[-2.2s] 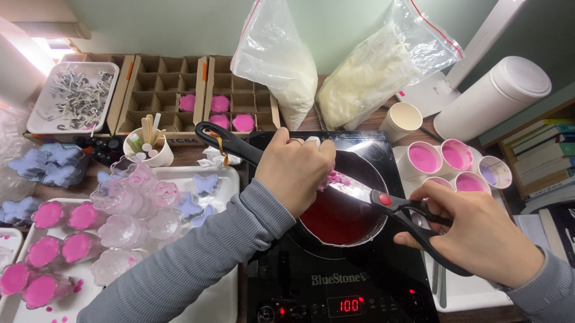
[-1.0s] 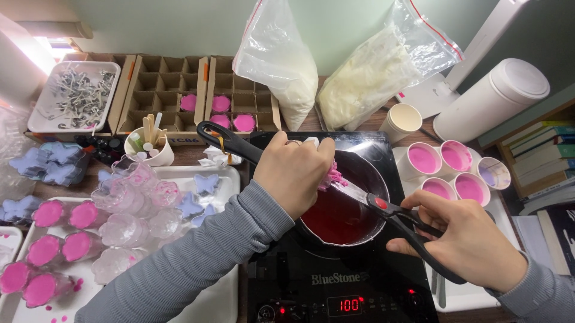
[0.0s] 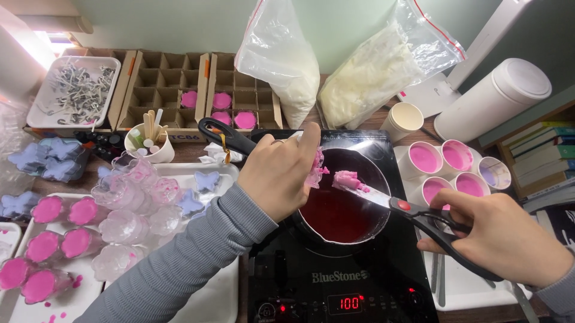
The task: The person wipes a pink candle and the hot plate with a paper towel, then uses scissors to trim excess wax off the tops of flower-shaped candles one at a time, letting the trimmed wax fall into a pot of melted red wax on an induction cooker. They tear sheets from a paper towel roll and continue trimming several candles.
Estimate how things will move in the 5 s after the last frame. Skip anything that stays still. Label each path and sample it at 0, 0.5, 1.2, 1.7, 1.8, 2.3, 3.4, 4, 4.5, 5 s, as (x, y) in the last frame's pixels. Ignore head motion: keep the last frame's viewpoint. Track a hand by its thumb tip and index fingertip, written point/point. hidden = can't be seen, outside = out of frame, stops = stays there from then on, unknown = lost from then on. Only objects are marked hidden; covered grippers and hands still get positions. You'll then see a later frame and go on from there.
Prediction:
black-handled scissors with red pivot: (407, 208) (392, 197) (395, 194) (426, 184) (435, 182) (438, 186) (410, 198) (402, 196) (387, 184) (400, 182)
clear flower-shaped candle cup with pink wax: (314, 169) (310, 167) (301, 164) (301, 165) (304, 167) (316, 174) (320, 180) (319, 180) (327, 174) (319, 167)
small crumpled white paper towel: (297, 135) (302, 156) (310, 187) (307, 190) (310, 193) (324, 200) (301, 150) (305, 150) (317, 142) (304, 137)
left hand: (296, 172)/(308, 138) (301, 179)/(304, 137) (310, 187)/(293, 142) (305, 189)/(302, 142) (310, 193)/(308, 144) (325, 204)/(329, 170) (320, 190)/(324, 156) (309, 183)/(318, 158) (311, 174)/(324, 154) (315, 171)/(314, 148)
right hand: (414, 245)/(436, 224) (434, 212)/(432, 185) (436, 213)/(433, 181) (454, 231)/(473, 202) (451, 225)/(468, 193) (446, 223)/(463, 189) (447, 229)/(454, 185) (447, 234)/(455, 194) (428, 217)/(440, 180) (460, 220)/(454, 180)

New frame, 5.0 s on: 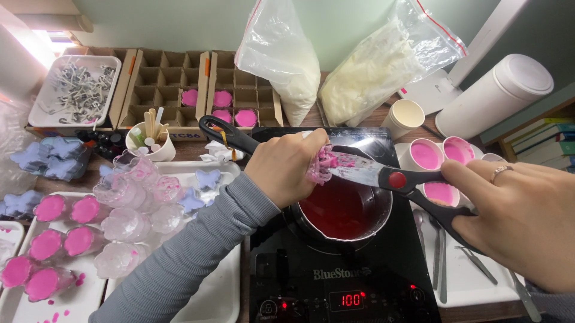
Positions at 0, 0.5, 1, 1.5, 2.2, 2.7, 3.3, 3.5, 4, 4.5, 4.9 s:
black-handled scissors with red pivot: (402, 180) (418, 188) (403, 202) (403, 202) (414, 197) (399, 199) (381, 188) (378, 192) (373, 193) stops
clear flower-shaped candle cup with pink wax: (320, 165) (308, 162) (302, 173) (301, 174) (304, 176) (313, 177) (315, 172) (314, 174) (313, 177) (309, 180) (307, 182)
small crumpled white paper towel: (305, 135) (292, 131) (282, 144) (280, 146) (288, 147) (295, 147) (295, 143) (296, 145) (295, 148) (292, 149) (291, 151)
left hand: (316, 169)/(315, 146) (292, 166)/(302, 141) (297, 180)/(303, 150) (295, 182)/(301, 152) (297, 183)/(303, 150) (313, 181)/(318, 153) (303, 173)/(307, 151) (298, 174)/(306, 152) (302, 182)/(313, 154) (309, 183)/(313, 157) (304, 187)/(311, 161)
right hand: (461, 218)/(455, 179) (436, 221)/(462, 202) (437, 225)/(441, 195) (450, 228)/(438, 187) (449, 227)/(458, 200) (449, 229)/(445, 188) (425, 202)/(436, 184) (436, 202)/(434, 187) (434, 200)/(427, 181) (429, 200)/(420, 182) (432, 202)/(422, 184)

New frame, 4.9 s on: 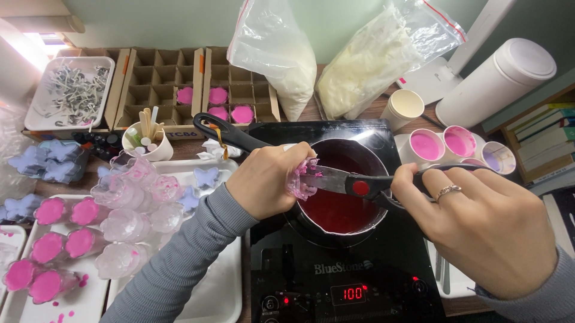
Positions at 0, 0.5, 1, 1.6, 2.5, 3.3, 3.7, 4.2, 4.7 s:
left hand: (301, 182)/(307, 156) (305, 188)/(311, 169) (307, 189)/(313, 168) (308, 189)/(309, 158) (307, 193)/(313, 173) (308, 197)/(313, 178) (307, 199)/(313, 179) (308, 192)/(312, 170) (308, 182)/(312, 152)
right hand: (430, 193)/(419, 176) (434, 192)/(425, 179) (433, 199)/(427, 181) (437, 198)/(437, 176) (439, 190)/(431, 174) (435, 187)/(427, 169) (436, 189)/(423, 165) (417, 198)/(423, 166) (421, 210)/(421, 184)

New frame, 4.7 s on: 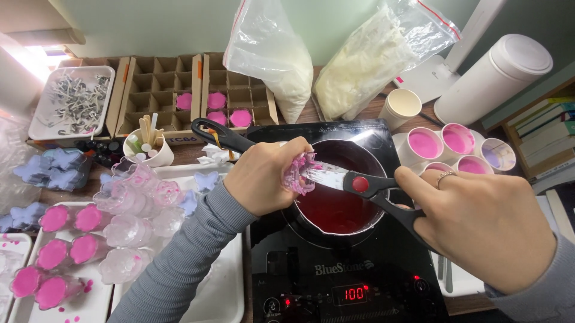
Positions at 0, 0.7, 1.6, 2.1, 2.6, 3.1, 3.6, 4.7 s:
black-handled scissors with red pivot: (366, 185) (385, 185) (371, 186) (378, 184) (371, 174) (380, 180) (379, 191) (391, 202)
clear flower-shaped candle cup with pink wax: (299, 173) (297, 168) (308, 177) (304, 170) (310, 168) (322, 166) (326, 170) (320, 170)
small crumpled white paper towel: hidden hidden (298, 145) (299, 139) (300, 134) (314, 128) (320, 128) (311, 127)
left hand: (303, 183)/(306, 153) (298, 176)/(300, 149) (306, 175)/(311, 154) (293, 177)/(300, 154) (296, 160)/(305, 149) (319, 150)/(318, 144) (320, 148)/(316, 146) (327, 154)/(313, 145)
right hand: (416, 208)/(415, 182) (399, 226)/(423, 198) (386, 222)/(409, 190) (415, 199)/(435, 175) (413, 190)/(417, 165) (428, 211)/(421, 176) (405, 219)/(412, 189) (441, 232)/(429, 194)

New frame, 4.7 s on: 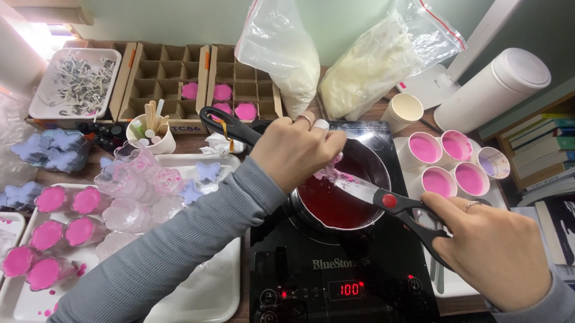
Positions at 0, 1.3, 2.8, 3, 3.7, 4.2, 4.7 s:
black-handled scissors with red pivot: (393, 203) (378, 221) (374, 221) (366, 222) (355, 228) (340, 227) (352, 234)
clear flower-shaped candle cup with pink wax: (327, 167) (279, 185) (298, 234) (304, 243) (316, 251) (312, 263) (314, 272)
small crumpled white paper towel: (321, 125) (298, 198) (316, 256) (321, 270) (333, 276) (329, 247) (326, 243)
left hand: (335, 152)/(321, 142) (302, 198)/(294, 176) (322, 256)/(311, 221) (326, 267)/(315, 228) (330, 269)/(322, 233) (330, 261)/(324, 248) (333, 277)/(327, 249)
right hand: (440, 233)/(430, 197) (383, 251)/(386, 256) (393, 242)/(366, 254) (385, 242)/(359, 256) (356, 256)/(338, 245) (335, 255)/(343, 247) (369, 268)/(345, 258)

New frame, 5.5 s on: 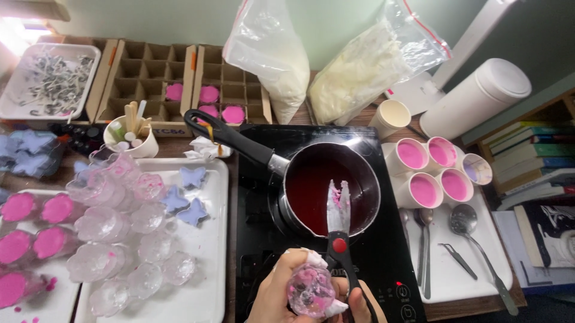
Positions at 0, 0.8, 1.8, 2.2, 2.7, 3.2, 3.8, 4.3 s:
black-handled scissors with red pivot: (339, 248) (325, 241) (340, 243) (331, 233) (348, 236) (391, 237) (354, 213) (346, 214)
clear flower-shaped candle cup with pink wax: (311, 291) (289, 269) (308, 279) (308, 275) (322, 287) (295, 193) (312, 169) (309, 169)
small crumpled white paper towel: (314, 260) (316, 283) (309, 249) (309, 245) (329, 254) (271, 159) (303, 133) (300, 132)
left hand: (334, 306)/(316, 261) (318, 280)/(292, 242) (324, 285)/(306, 249) (325, 281)/(308, 246) (337, 295)/(319, 249) (304, 199)/(302, 162) (307, 154)/(317, 145) (307, 165)/(323, 144)
right hand: (361, 276)/(326, 282) (354, 304)/(333, 305) (360, 271)/(327, 268) (361, 278)/(325, 265) (371, 293)/(341, 267) (399, 289)/(405, 264) (386, 266)/(408, 244) (375, 270)/(403, 262)

